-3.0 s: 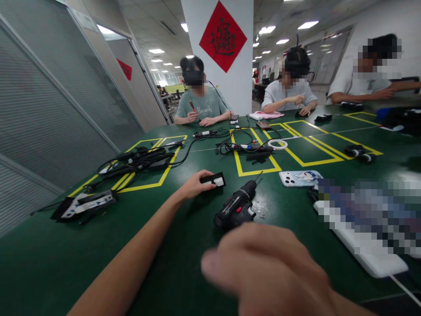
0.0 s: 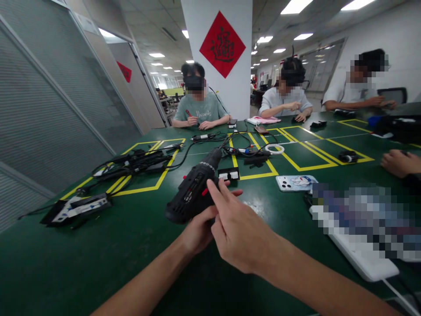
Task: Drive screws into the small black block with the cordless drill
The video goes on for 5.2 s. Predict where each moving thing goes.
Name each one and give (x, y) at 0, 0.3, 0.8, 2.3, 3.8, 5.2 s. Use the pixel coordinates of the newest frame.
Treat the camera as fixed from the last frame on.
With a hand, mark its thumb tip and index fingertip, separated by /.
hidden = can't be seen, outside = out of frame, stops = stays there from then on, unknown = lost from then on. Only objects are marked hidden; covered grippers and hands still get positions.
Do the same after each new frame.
black cordless drill: (199, 191) (164, 175) (178, 189) (194, 197) stops
left hand: (220, 203)/(230, 189) (187, 189)/(196, 171) (187, 204)/(197, 189) (206, 214)/(212, 203) (208, 211)/(214, 202) (206, 209)/(210, 202)
right hand: (219, 216)/(213, 181) (245, 161)/(238, 155) (230, 176)/(229, 168) (235, 172)/(235, 164) (235, 172)/(235, 164) (229, 175)/(231, 168)

